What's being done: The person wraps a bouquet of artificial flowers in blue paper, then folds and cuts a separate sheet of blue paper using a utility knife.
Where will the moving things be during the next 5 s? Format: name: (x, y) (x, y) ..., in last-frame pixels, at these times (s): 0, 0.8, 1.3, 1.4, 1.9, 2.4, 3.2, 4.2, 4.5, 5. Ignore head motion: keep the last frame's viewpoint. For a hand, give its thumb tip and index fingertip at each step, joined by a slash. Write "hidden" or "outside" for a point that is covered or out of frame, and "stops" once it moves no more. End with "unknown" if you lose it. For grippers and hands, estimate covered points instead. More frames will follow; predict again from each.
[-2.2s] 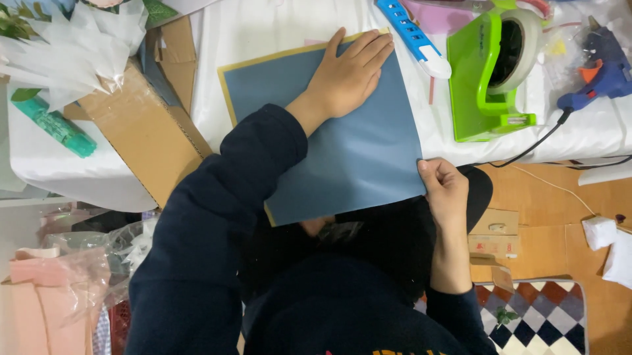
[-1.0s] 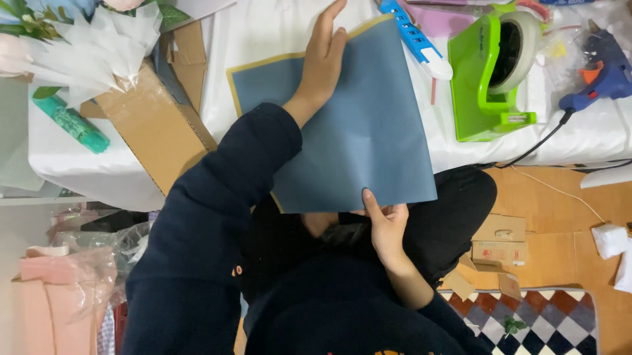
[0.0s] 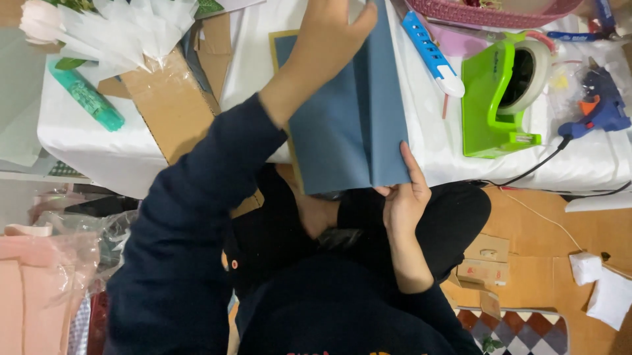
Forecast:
blue paper sheet with gold border: (344, 106) (347, 102) (342, 101) (342, 100) (368, 99) (348, 103) (336, 101) (357, 101) (352, 110) (363, 146)
left hand: (371, 19)/outside (306, 176)/(301, 165) (296, 175)/(295, 165) (297, 175)/(295, 165) (296, 174)/(295, 164) (296, 175)/(294, 165) (293, 176)/(290, 165) (286, 180)/(284, 170) (278, 187)/(276, 177) (264, 177)/(280, 162)
right hand: (397, 178)/(404, 148) (409, 176)/(405, 143) (411, 173)/(398, 146) (412, 172)/(399, 145) (423, 160)/(449, 139) (413, 155)/(406, 130) (394, 159)/(365, 134) (433, 81)/(436, 84) (425, 97)/(432, 98) (440, 135)/(450, 134)

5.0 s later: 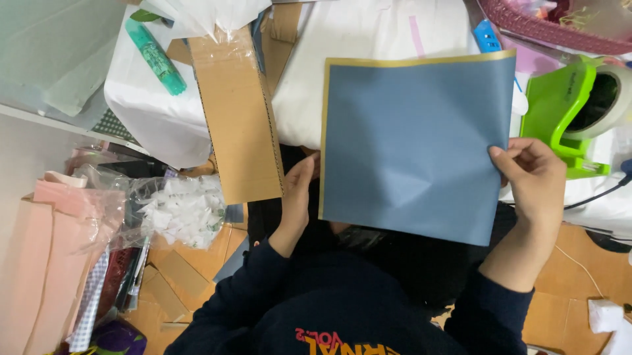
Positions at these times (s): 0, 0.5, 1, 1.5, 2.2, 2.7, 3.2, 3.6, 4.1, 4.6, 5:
blue paper sheet with gold border: (413, 146) (422, 167) (424, 177) (428, 185) (433, 184) (437, 188) (433, 190) (434, 188) (433, 187) (433, 185) (421, 136)
left hand: (310, 161)/(325, 150) (334, 168)/(333, 160) (339, 164)/(340, 159) (345, 162)/(347, 165) (375, 148)/(369, 140) (363, 138)/(362, 133) (362, 138)/(367, 137) (361, 137)/(366, 139) (360, 138)/(364, 131) (362, 131)/(366, 129) (318, 79)/(320, 72)
right hand: (494, 148)/(505, 149) (496, 186)/(506, 185) (500, 195)/(503, 195) (503, 204)/(510, 203) (515, 215)/(515, 203) (519, 206)/(526, 201) (526, 203)/(524, 210) (525, 205)/(525, 218) (529, 203)/(533, 201) (533, 200)/(531, 200) (553, 88)/(547, 97)

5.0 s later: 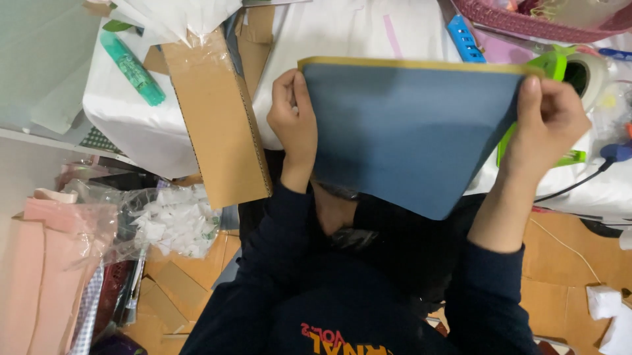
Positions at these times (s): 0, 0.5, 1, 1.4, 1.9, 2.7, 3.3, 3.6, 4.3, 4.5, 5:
blue paper sheet with gold border: (405, 133) (387, 123) (381, 124) (380, 123) (381, 127) (379, 124) (381, 124) (381, 122) stops
left hand: (299, 82)/(301, 75) (296, 60)/(299, 60) (289, 58)/(294, 63) (298, 58)/(285, 50) (324, 197)/(311, 178) (307, 170)/(311, 164) (314, 189)/(300, 175) (400, 173)/(412, 161) (408, 93)/(418, 87) (407, 94)/(415, 87) (415, 97)/(414, 87)
right hand: (531, 79)/(526, 88) (436, 92)/(461, 59) (415, 113)/(443, 71) (414, 112)/(444, 71) (413, 113)/(442, 72) (413, 109)/(442, 69) (414, 110)/(443, 67) (415, 111)/(445, 67) (418, 108)/(451, 66) (466, 129)/(490, 103) (449, 188)/(447, 181)

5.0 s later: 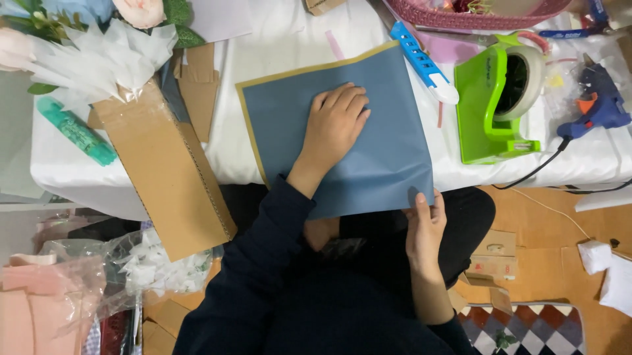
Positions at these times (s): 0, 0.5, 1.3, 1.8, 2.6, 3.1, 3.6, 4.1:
blue paper sheet with gold border: (341, 135) (345, 132) (320, 141) stops
left hand: (370, 111)/(367, 101) (368, 107)/(366, 101) (341, 85)/(311, 52) (347, 91)/(350, 82) (359, 97)/(347, 84) (364, 104)/(348, 84) (365, 105)/(348, 81) (366, 105)/(349, 75)
right hand: (420, 194)/(418, 185) (426, 192)/(426, 188) (387, 201)/(378, 179) (383, 202)/(375, 179) (397, 211)/(381, 188) (400, 208)/(392, 189) (383, 186)/(377, 191) (378, 184)/(386, 200)

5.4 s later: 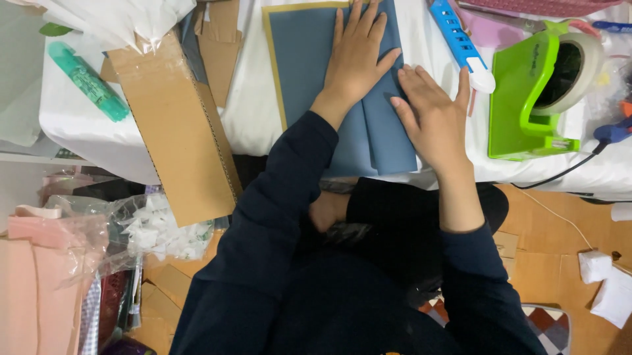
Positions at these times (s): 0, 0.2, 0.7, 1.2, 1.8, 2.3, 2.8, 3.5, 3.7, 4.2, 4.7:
left hand: (398, 48)/(385, 13) (397, 48)/(384, 15) (426, 135)/(429, 115) (305, 170)/(311, 166) (382, 217)/(391, 197) (403, 57)/(397, 13) (402, 69)/(405, 33) (401, 66)/(403, 32) (402, 67)/(404, 33) (397, 65)/(404, 36) (417, 76)/(403, 36)
right hand: (394, 99)/(398, 72) (386, 104)/(395, 77) (388, 111)/(394, 81) (386, 104)/(395, 79) (385, 107)/(394, 81) (387, 109)/(392, 82) (390, 108)/(395, 81) (393, 114)/(397, 80) (393, 130)/(399, 95) (395, 162)/(403, 127) (386, 176)/(405, 132)

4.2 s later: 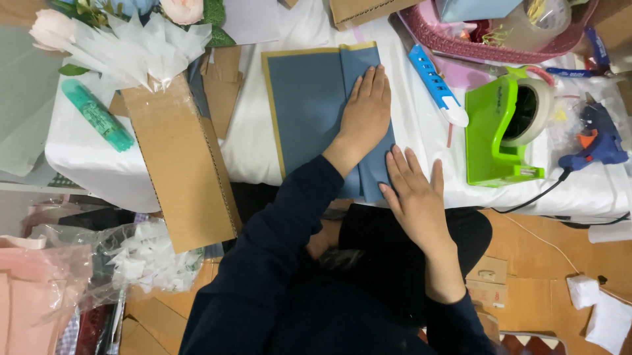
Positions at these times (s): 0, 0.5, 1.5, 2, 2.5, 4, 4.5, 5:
blue and white utility knife: (437, 85) (437, 85) (432, 73) (419, 89) (433, 235) (404, 236) (402, 234) (455, 223)
left hand: (381, 101)/(387, 77) (399, 110)/(385, 76) (401, 109)/(387, 72) (402, 109)/(387, 72) (400, 111)/(387, 76) stops
right hand: (382, 187)/(388, 155) (375, 201)/(390, 160) (430, 80)/(442, 64) (416, 100)/(426, 70) (421, 248)/(425, 228) (393, 221)/(398, 185) (391, 221)/(396, 185) (438, 232)/(457, 208)

